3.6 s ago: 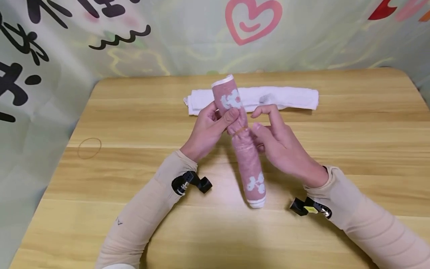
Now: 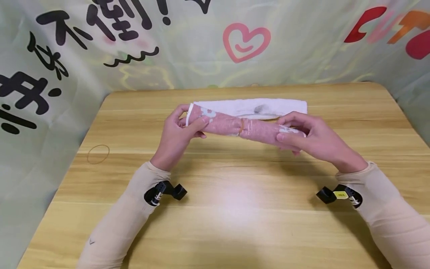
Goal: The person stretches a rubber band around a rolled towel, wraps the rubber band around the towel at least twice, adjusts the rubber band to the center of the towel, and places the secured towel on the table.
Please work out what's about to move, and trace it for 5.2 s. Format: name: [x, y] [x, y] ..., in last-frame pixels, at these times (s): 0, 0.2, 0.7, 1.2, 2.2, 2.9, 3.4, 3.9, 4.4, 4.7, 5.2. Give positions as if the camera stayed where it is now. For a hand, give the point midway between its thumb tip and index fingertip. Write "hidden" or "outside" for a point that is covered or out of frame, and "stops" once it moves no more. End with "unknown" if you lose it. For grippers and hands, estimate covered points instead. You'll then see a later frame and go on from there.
pink patterned rolled towel: [245, 128] [245, 131] [246, 142] [246, 153] stops
orange rubber band: [242, 127] [242, 131] [242, 141] [241, 153] stops
left hand: [207, 114] [207, 123] [204, 136] [204, 150] [207, 156] [206, 148] [200, 127] [200, 109] [198, 102] [199, 99] [206, 103]
right hand: [282, 132] [284, 132] [283, 137] [282, 149] [282, 151] [284, 149] [288, 135] [291, 117] [293, 102] [293, 98] [288, 98]

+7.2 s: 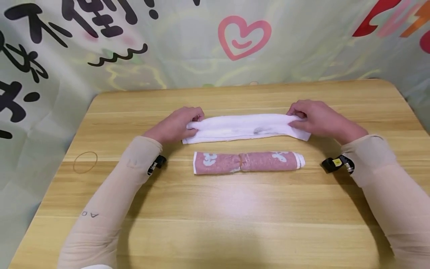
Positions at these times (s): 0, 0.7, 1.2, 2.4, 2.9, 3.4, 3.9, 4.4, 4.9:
white rolled towel: [246, 126] [246, 129] [247, 128] [251, 116] [284, 132] [289, 160] [271, 172] [236, 180] [232, 182]
left hand: [203, 127] [205, 142] [202, 135] [229, 105] [241, 97] [246, 99] [248, 95] [236, 83] [228, 96]
right hand: [293, 122] [298, 128] [295, 132] [248, 118] [269, 122] [265, 134] [245, 141] [222, 134] [221, 129]

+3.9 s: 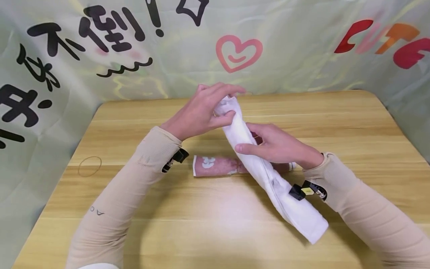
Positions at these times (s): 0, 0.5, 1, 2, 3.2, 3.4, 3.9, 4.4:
white rolled towel: [264, 172] [232, 179] [229, 182] [233, 179] [237, 178] [236, 177] [238, 172] [243, 170]
left hand: [243, 102] [232, 92] [225, 103] [172, 107] [121, 116] [116, 121] [103, 128] [92, 139]
right hand: [240, 144] [219, 138] [219, 134] [225, 129] [229, 126] [228, 127] [233, 120] [238, 118]

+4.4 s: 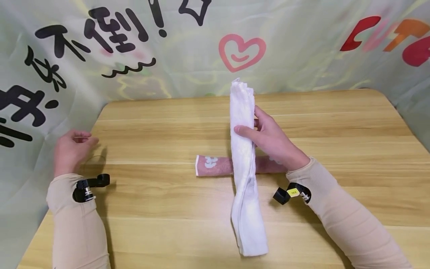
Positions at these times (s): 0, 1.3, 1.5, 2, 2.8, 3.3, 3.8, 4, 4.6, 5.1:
white rolled towel: [245, 170] [244, 175] [244, 175] [244, 176] [245, 175] [246, 178] stops
orange rubber band: hidden hidden [95, 163] [97, 164] [101, 155] [110, 143] [131, 135] [141, 133] [164, 125] [187, 118]

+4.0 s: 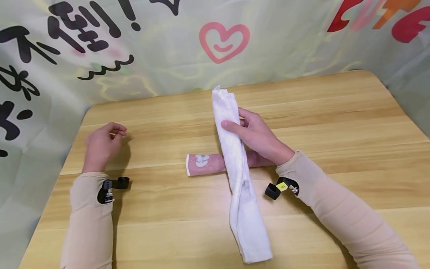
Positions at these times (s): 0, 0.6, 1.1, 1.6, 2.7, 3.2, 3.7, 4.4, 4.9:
white rolled towel: [239, 176] [239, 177] [239, 177] [239, 177] [240, 180] [240, 180] [240, 181] [239, 182] [240, 185]
orange rubber band: [125, 137] [149, 127] [171, 118] [179, 117] [187, 118] [191, 118] [188, 115] [193, 116] [203, 114]
left hand: [124, 132] [152, 120] [173, 108] [178, 113] [190, 116] [197, 113] [198, 110] [211, 114] [213, 115]
right hand: [225, 117] [226, 116] [226, 116] [226, 115] [225, 119] [224, 120] [226, 115] [225, 114] [217, 124]

